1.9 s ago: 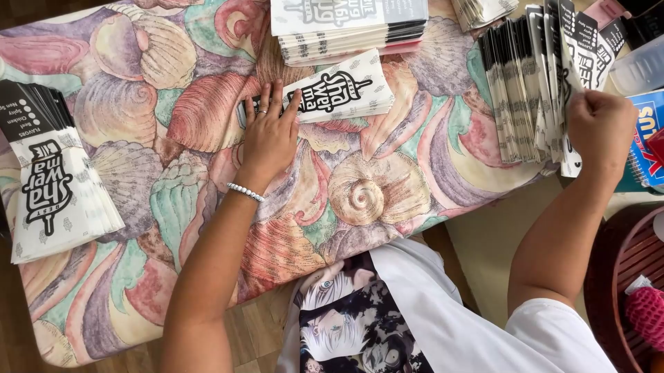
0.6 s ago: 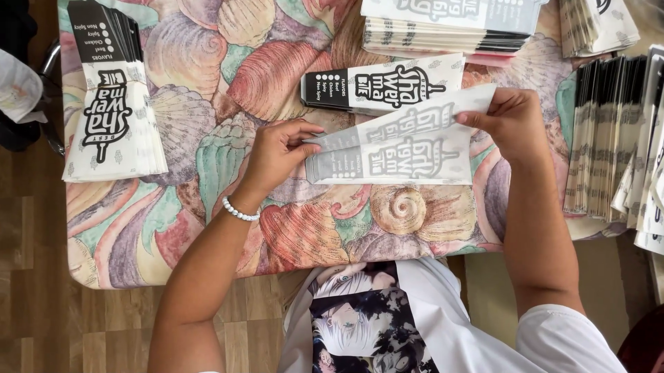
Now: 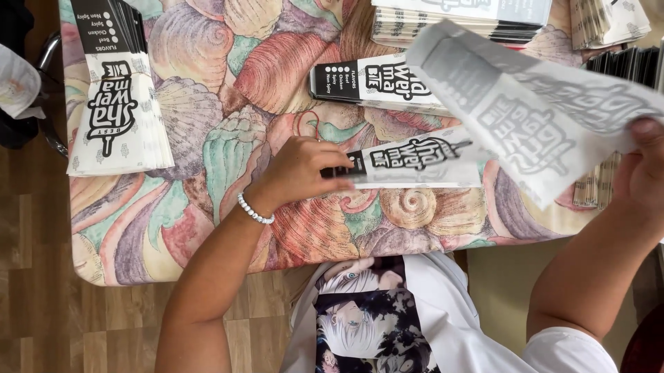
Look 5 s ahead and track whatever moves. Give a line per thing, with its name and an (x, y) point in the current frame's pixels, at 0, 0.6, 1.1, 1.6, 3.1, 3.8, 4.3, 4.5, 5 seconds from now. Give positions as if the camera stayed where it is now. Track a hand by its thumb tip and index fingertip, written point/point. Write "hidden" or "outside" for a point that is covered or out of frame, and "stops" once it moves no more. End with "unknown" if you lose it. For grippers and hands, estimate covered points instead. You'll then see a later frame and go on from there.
printed shawarma paper wrapper: (539, 109) (456, 152) (435, 159) (411, 168) (414, 179) hidden hidden hidden hidden
printed shawarma paper wrapper: (407, 162) (421, 149) (432, 139) (432, 139) (432, 139) hidden hidden hidden hidden
printed shawarma paper wrapper: hidden hidden hidden hidden (614, 134) (419, 163) (422, 167) (462, 172) (483, 162)
left hand: (356, 187)/(351, 167) (347, 151)/(353, 147) (365, 187)/(348, 166) (372, 189)/(391, 166) (367, 198)/(374, 134) (354, 151)/(350, 131) (351, 154)/(344, 130) (350, 158)/(346, 137) (358, 188)/(349, 120)
right hand: (636, 122)/(643, 106) (543, 127)/(542, 109) (500, 164)/(486, 155) unknown

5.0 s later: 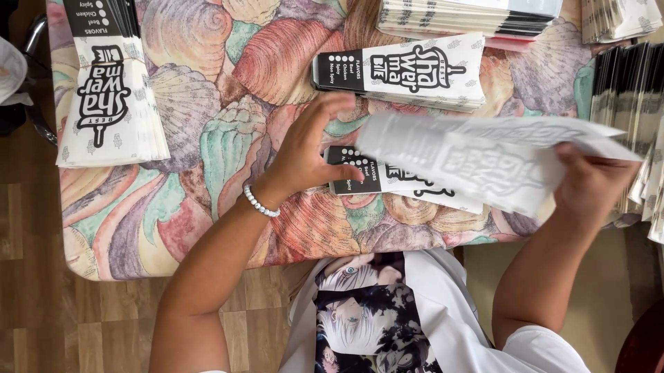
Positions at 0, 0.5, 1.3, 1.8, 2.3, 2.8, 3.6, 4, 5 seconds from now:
printed shawarma paper wrapper: (488, 155) (558, 105) (422, 171) (425, 174) hidden hidden hidden hidden hidden
printed shawarma paper wrapper: hidden hidden hidden (657, 105) (418, 173) (432, 161) (440, 177) (535, 125) (427, 176)
left hand: (363, 181)/(354, 111) (360, 178)/(364, 165) (375, 193)/(393, 155) (376, 171)/(384, 134) (366, 162)/(375, 154) (361, 150)/(354, 136) (363, 152)/(371, 137) (358, 177)/(369, 177) (378, 198)/(399, 158)
right hand: (556, 145)/(573, 136) (633, 143)/(653, 126) (645, 157)/outside (633, 163)/(650, 172) (447, 192)/(457, 167) (512, 145)/(529, 134) (516, 161)/(523, 145) (633, 161)/(653, 146) (643, 169)/outside

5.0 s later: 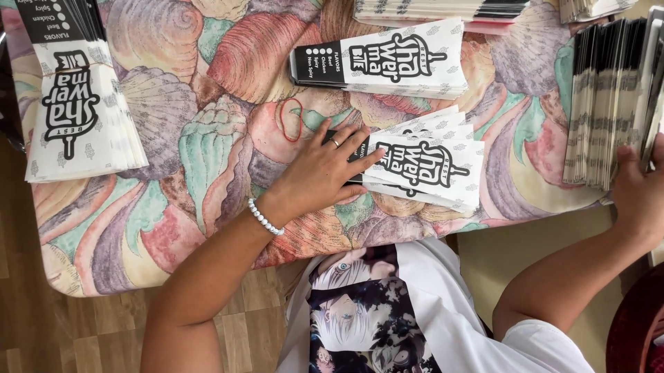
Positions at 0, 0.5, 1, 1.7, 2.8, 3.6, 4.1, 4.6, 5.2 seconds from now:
printed shawarma paper wrapper: hidden (515, 125) (399, 169) (416, 155) (470, 145) (482, 151) (439, 155) (403, 169) (402, 172)
left hand: (366, 191)/(384, 149) (366, 178)/(365, 129) (350, 154)/(353, 144) (337, 135)/(342, 128) (334, 140)/(326, 128) (341, 150)/(336, 138) (331, 168)/(330, 142) (367, 187)/(382, 151) (367, 189)/(377, 146)
right hand: (625, 144)/(647, 141) (534, 155)/(556, 152) (446, 190)/(456, 141) (502, 151)/(517, 96) (562, 132)/(580, 119) (588, 148)/(586, 138) (497, 158)/(488, 140) (614, 141)/(651, 126) (654, 146)/outside

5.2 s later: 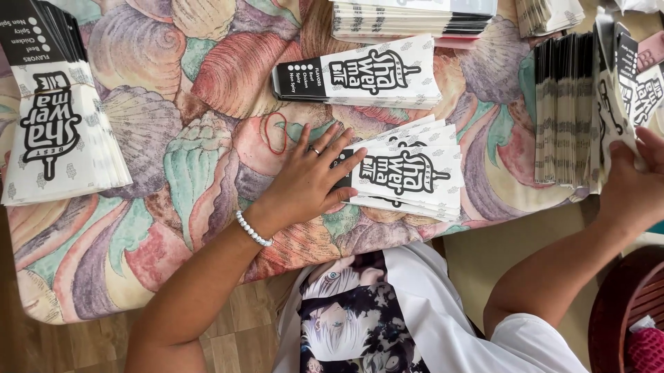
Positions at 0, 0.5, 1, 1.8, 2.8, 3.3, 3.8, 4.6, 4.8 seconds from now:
printed shawarma paper wrapper: (610, 98) (496, 136) (610, 91) (385, 180) (512, 117) (417, 188) (437, 161) (371, 186) (384, 194)
left hand: (358, 192)/(366, 151) (331, 157)/(322, 113) (335, 160)/(328, 119) (334, 165)/(338, 146) (323, 171)/(334, 170) (333, 168)/(341, 163) (331, 190)/(338, 171) (357, 201)/(373, 178) (360, 205)/(370, 173)
right hand: (620, 143)/(640, 133) (580, 131)/(606, 122) (615, 130)/(625, 132) (431, 139)/(441, 115) (598, 130)/(609, 126) (478, 160)/(475, 148) (478, 172)/(479, 158) (582, 152)/(616, 132) (600, 159)/(604, 138)

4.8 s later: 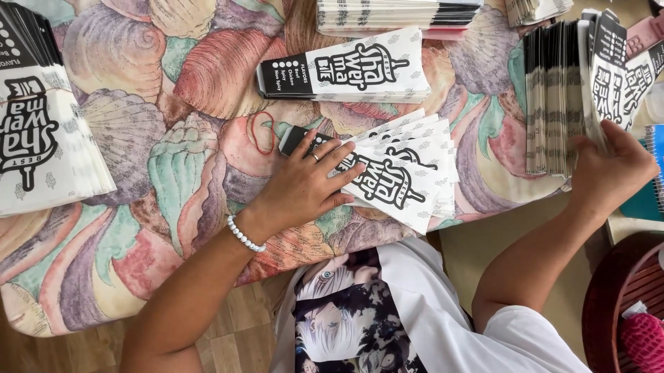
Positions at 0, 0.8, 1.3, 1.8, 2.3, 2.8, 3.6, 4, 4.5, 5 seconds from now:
printed shawarma paper wrapper: (602, 88) (462, 140) (379, 171) (395, 165) (490, 135) (414, 157) (435, 149) (396, 162) (389, 166) (387, 167)
printed shawarma paper wrapper: hidden hidden hidden hidden hidden hidden hidden hidden (597, 97) (588, 87)
left hand: (353, 198)/(362, 166) (328, 175)/(314, 108) (321, 152)/(323, 146) (322, 152)/(315, 143) (306, 150)/(320, 150) (326, 160)/(301, 132) (306, 158)/(327, 156) (278, 137)/(296, 149) (345, 182)/(361, 151) (346, 183)/(363, 150)
right hand: (593, 144)/(597, 123) (508, 146)/(535, 136) (474, 185)/(470, 101) (458, 133)/(463, 123) (570, 121)/(578, 119) (481, 143)/(492, 135) (496, 141)/(492, 133) (441, 181)/(438, 170) (591, 125)/(637, 113) (589, 128)/(585, 158)

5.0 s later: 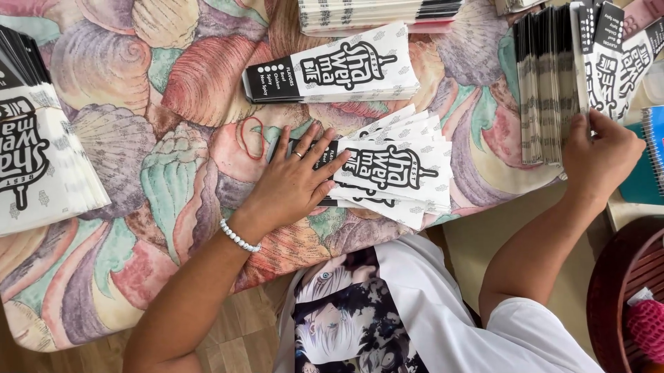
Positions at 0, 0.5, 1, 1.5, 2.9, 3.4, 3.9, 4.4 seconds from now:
printed shawarma paper wrapper: (581, 73) (493, 88) (370, 162) (385, 155) (415, 172) (431, 147) (387, 165) (373, 182)
left hand: (337, 185)/(352, 150) (316, 163)/(313, 138) (320, 165)/(323, 161) (308, 154)/(307, 135) (320, 164)/(320, 155) (298, 172)/(318, 176) (354, 194)/(365, 152) (357, 222)/(345, 178)
right hand: (584, 114)/(581, 145) (532, 114)/(536, 115) (411, 161)/(415, 163) (449, 123)/(463, 111) (481, 137)/(487, 145) (498, 149)/(502, 142) (549, 110)/(597, 84) (613, 116)/outside

